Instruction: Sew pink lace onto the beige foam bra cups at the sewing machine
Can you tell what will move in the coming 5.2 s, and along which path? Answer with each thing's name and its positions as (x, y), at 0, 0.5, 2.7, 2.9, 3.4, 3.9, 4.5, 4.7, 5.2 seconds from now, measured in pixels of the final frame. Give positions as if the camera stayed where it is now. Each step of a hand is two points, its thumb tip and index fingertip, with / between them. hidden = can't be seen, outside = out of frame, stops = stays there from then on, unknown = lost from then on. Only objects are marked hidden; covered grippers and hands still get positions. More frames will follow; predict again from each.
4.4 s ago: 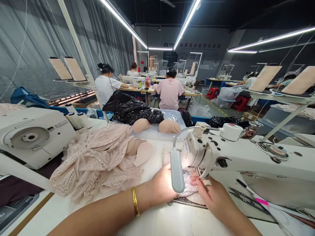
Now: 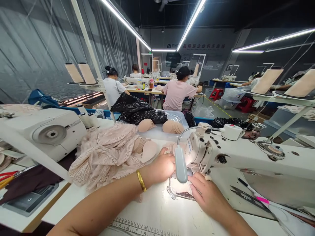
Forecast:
pink lace bra piece: (181, 184) (184, 170) (163, 233) (164, 233) (166, 205) (167, 205) (171, 215) (171, 223) (169, 180)
beige foam bra cup: (150, 151) (150, 151) (150, 151) (150, 151) (150, 150) (156, 150) (162, 189) hidden hidden
left hand: (175, 169)/(173, 173) (126, 185)/(130, 182) (163, 207)/(163, 196) (164, 207)/(162, 201) (144, 160)/(152, 157) (158, 148)/(157, 153) (173, 201)/(173, 192) outside/(194, 207) (167, 188)/(165, 197)
right hand: (194, 183)/(186, 183) (193, 191)/(187, 187) (176, 209)/(177, 212) (183, 202)/(181, 213) (184, 185)/(183, 194) (187, 184)/(184, 193) (185, 206)/(183, 199) outside/(166, 233) (185, 194)/(173, 193)

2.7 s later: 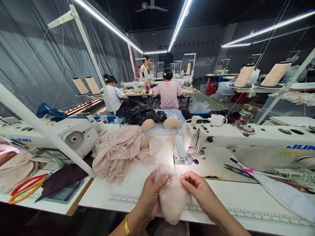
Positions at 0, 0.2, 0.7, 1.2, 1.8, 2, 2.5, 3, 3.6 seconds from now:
pink lace bra piece: (172, 195) (173, 195) (173, 182) (173, 181) (177, 185) (177, 188) (173, 163) (169, 157) (168, 158)
beige foam bra cup: (155, 146) (155, 146) (154, 145) (160, 144) (168, 170) hidden hidden hidden hidden
left hand: (170, 176)/(170, 173) (171, 177)/(169, 177) (150, 153)/(157, 151) (161, 142)/(161, 146) (178, 176)/(177, 170) (179, 201)/(192, 175) (172, 168)/(171, 175) (181, 167)/(179, 172) (182, 165)/(179, 171)
right hand: (180, 180)/(181, 185) (184, 174)/(185, 184) (185, 165)/(185, 173) (186, 163)/(186, 172) (186, 177)/(185, 174) (181, 196)/(175, 195) (186, 170)/(177, 171) (195, 168)/(188, 172) (197, 170)/(188, 172)

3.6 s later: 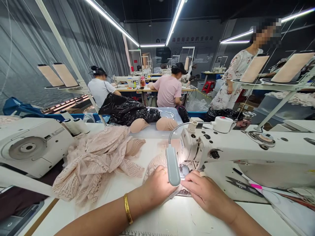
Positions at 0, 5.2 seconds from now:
pink lace bra piece: (158, 170) outside
left hand: (175, 181)/(171, 190) outside

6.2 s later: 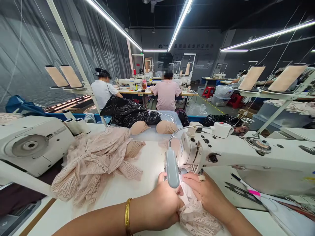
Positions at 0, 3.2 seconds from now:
pink lace bra piece: (194, 211) (175, 173)
left hand: (177, 212)/(173, 216) (175, 196)/(174, 185)
right hand: (192, 185)/(180, 182) (186, 189)/(178, 181)

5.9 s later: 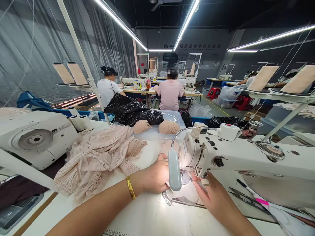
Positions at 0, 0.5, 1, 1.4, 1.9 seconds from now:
pink lace bra piece: (182, 184) (183, 184) (181, 184) (175, 176) (176, 178)
right hand: (196, 180)/(193, 181) (197, 182)/(193, 181) (194, 189)/(188, 190) (192, 198)/(187, 203) (190, 186)/(184, 187)

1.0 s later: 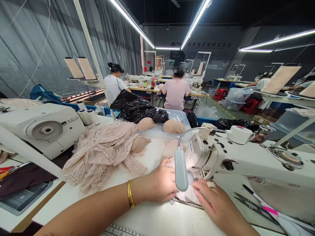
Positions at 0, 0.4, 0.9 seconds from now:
pink lace bra piece: (184, 184) (179, 175) (179, 178)
left hand: (176, 192)/(172, 191) (182, 195)/(179, 198) (181, 184)/(177, 188)
right hand: (197, 190)/(192, 190) (195, 199)/(189, 203) (193, 186)/(187, 187)

